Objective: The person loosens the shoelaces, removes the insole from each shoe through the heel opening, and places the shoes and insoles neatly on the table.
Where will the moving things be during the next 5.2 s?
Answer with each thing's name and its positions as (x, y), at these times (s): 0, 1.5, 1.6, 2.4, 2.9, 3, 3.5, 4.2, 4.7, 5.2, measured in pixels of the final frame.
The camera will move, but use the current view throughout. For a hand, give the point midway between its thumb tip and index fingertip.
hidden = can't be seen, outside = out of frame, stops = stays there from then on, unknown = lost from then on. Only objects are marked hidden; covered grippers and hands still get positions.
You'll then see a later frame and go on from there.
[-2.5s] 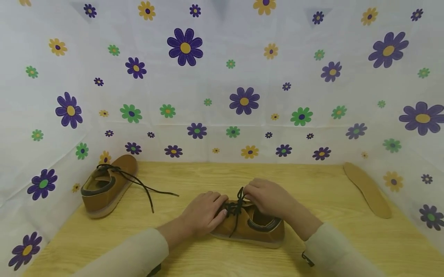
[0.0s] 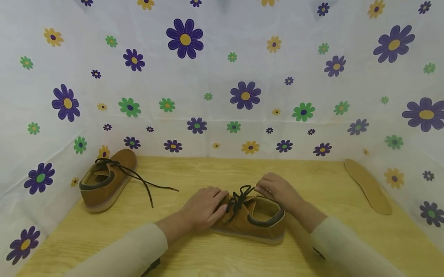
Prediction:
right hand: (247, 187) (251, 187) (252, 187) (254, 189) (257, 188) (257, 188) (258, 187) (260, 187) stops

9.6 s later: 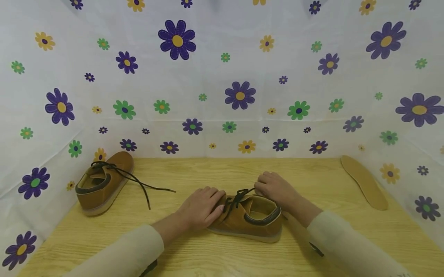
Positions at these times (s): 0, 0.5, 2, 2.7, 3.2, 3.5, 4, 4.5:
right hand: (250, 187) (252, 187) (262, 189) (257, 180) (241, 178) (232, 191) (233, 197) (233, 196)

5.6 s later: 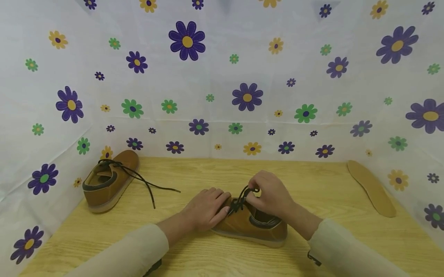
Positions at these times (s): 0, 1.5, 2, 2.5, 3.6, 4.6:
dark shoelace: (241, 198) (244, 196) (245, 197) (247, 196) (249, 198) (254, 197)
right hand: (243, 187) (241, 184) (243, 182) (244, 180) (258, 187) (280, 188)

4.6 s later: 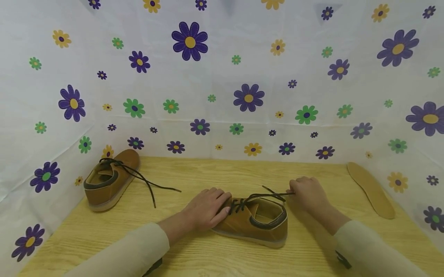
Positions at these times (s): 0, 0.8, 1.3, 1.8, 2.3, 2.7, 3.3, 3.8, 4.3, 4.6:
right hand: (280, 188) (296, 189) (272, 181) (258, 200) (260, 212) (256, 213) (253, 213) (251, 211) (255, 205) (252, 202)

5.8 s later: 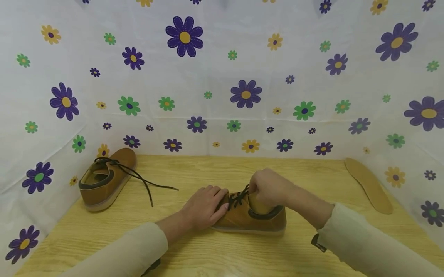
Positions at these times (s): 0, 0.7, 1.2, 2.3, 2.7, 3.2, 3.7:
tan insole: (262, 204) (265, 204) (269, 204) (273, 202) (275, 201) (280, 199) (288, 196)
right hand: (249, 191) (258, 191) (262, 190) (267, 191) (270, 190) (277, 188) (285, 183)

